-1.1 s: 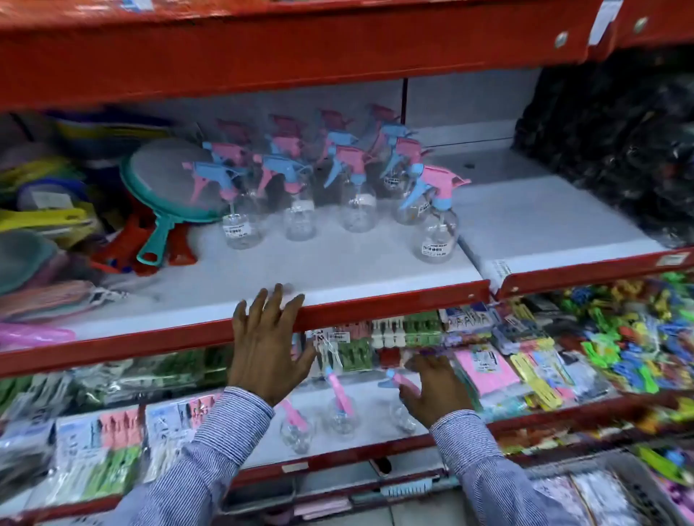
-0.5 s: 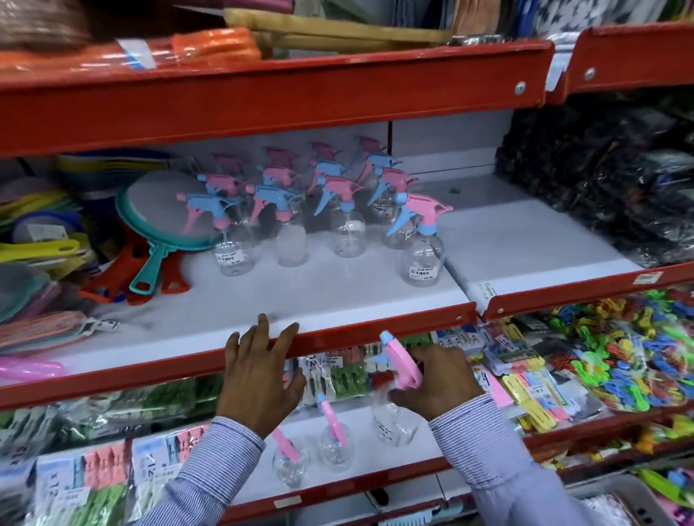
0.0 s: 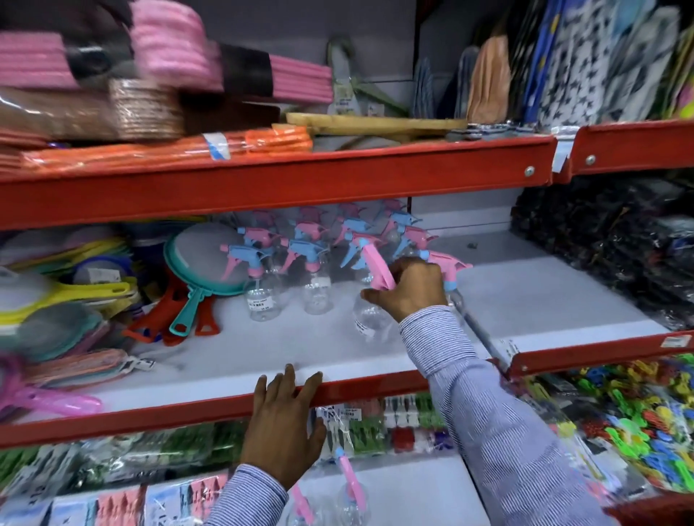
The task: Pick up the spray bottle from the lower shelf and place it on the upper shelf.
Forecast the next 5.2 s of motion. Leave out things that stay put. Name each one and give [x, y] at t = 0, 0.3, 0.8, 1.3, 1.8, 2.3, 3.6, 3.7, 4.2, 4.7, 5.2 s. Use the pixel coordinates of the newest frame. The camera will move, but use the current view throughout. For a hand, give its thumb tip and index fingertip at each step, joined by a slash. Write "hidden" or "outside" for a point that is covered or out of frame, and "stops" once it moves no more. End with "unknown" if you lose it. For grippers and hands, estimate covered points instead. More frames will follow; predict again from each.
clear spray bottle with pink head: [351, 493] [351, 493] [351, 493] [351, 493] [351, 476] [303, 337] [285, 314] stops
clear spray bottle with pink head: [301, 510] [301, 510] [301, 510] [301, 510] [301, 510] [301, 510] [301, 510] [301, 510] [290, 505] [228, 347] [231, 323]
left hand: [319, 430]/[315, 384] [319, 425]/[314, 379] [317, 422]/[315, 376] [259, 398]/[246, 390] [251, 406]/[246, 394] [253, 407]/[250, 398] [222, 407]/[219, 384] [214, 412]/[213, 389] [209, 416]/[211, 395] [215, 421]/[214, 399] [209, 421]/[211, 393]
right hand: [364, 295]/[382, 290] [362, 291]/[380, 286] [370, 286]/[401, 260] [355, 443]/[366, 425] [345, 482]/[352, 461] [299, 325]/[314, 308] [308, 399]/[313, 394] [294, 457]/[305, 446] [279, 507]/[292, 485] [219, 345]/[245, 330] [223, 313]/[244, 282]

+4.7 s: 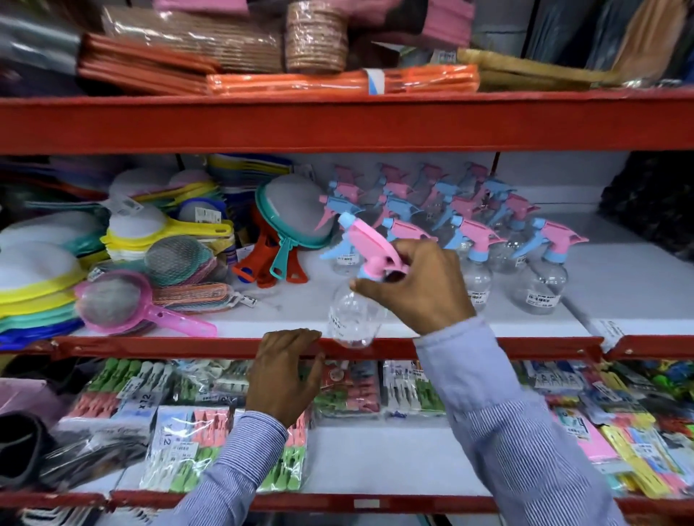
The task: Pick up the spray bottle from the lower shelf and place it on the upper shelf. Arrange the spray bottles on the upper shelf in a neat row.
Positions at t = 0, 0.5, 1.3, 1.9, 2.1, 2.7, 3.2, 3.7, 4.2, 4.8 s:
clear spray bottle with pink head: [474, 271] [474, 271] [474, 271] [474, 271] [474, 271] [474, 271] [474, 271] [474, 271] [485, 266] [488, 267]
clear spray bottle with pink head: [408, 249] [408, 249] [408, 249] [408, 249] [408, 249] [408, 249] [415, 267] [406, 269] stops
clear spray bottle with pink head: [359, 287] [336, 270] [339, 270] [343, 268] [344, 267] [341, 272] stops
left hand: [319, 357]/[316, 338] [316, 356]/[315, 333] [322, 326]/[310, 306] [346, 302]/[331, 274] [346, 301]/[329, 274] [399, 306]/[382, 278] [404, 297]/[400, 278] [448, 302]/[448, 281] [476, 295]/[477, 276] [483, 298]/[470, 275]
right hand: [355, 284]/[375, 273] [332, 259]/[352, 231] [375, 300]/[370, 289] [359, 297]/[364, 284] [360, 297]/[366, 284] [418, 303]/[428, 277] [424, 298]/[423, 277] [503, 301]/[501, 289] [499, 294]/[497, 273] [514, 295]/[514, 279]

